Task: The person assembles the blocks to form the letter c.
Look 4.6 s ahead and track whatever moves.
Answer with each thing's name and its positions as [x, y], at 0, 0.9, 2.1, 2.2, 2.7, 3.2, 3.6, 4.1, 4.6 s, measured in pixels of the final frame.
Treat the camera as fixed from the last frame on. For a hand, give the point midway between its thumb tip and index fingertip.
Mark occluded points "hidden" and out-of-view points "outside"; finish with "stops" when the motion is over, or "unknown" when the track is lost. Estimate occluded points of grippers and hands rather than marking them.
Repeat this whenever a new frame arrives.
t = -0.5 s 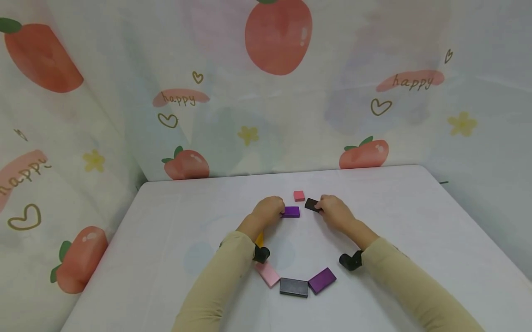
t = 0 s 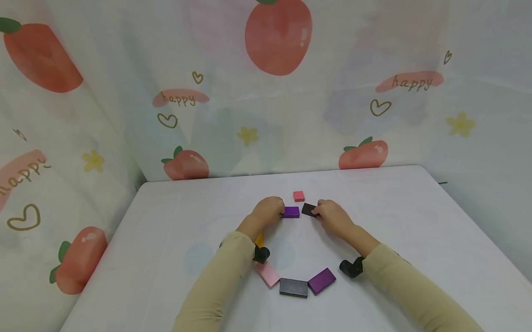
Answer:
right hand: [324, 214] [322, 218] [322, 220] [322, 220] [322, 220] [316, 209] [314, 195] [306, 196] [316, 197]

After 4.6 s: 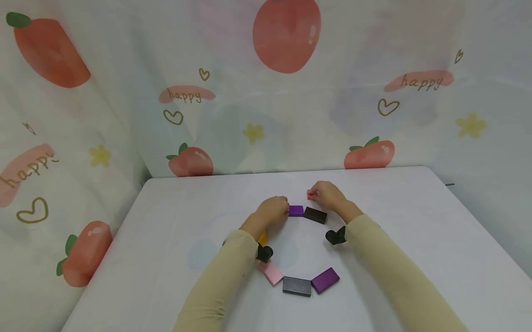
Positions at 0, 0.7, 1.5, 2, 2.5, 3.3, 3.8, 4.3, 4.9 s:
small coral pink square block: [312, 195] [328, 199] [339, 209] [344, 221] [343, 231] [342, 241] [339, 249] [338, 256] [339, 261]
left hand: [295, 214] [295, 205] [293, 232] [316, 273] [325, 286] [327, 287] stops
right hand: [321, 196] [337, 201] [347, 212] [351, 223] [351, 235] [349, 245] [347, 255] [345, 260] [344, 266]

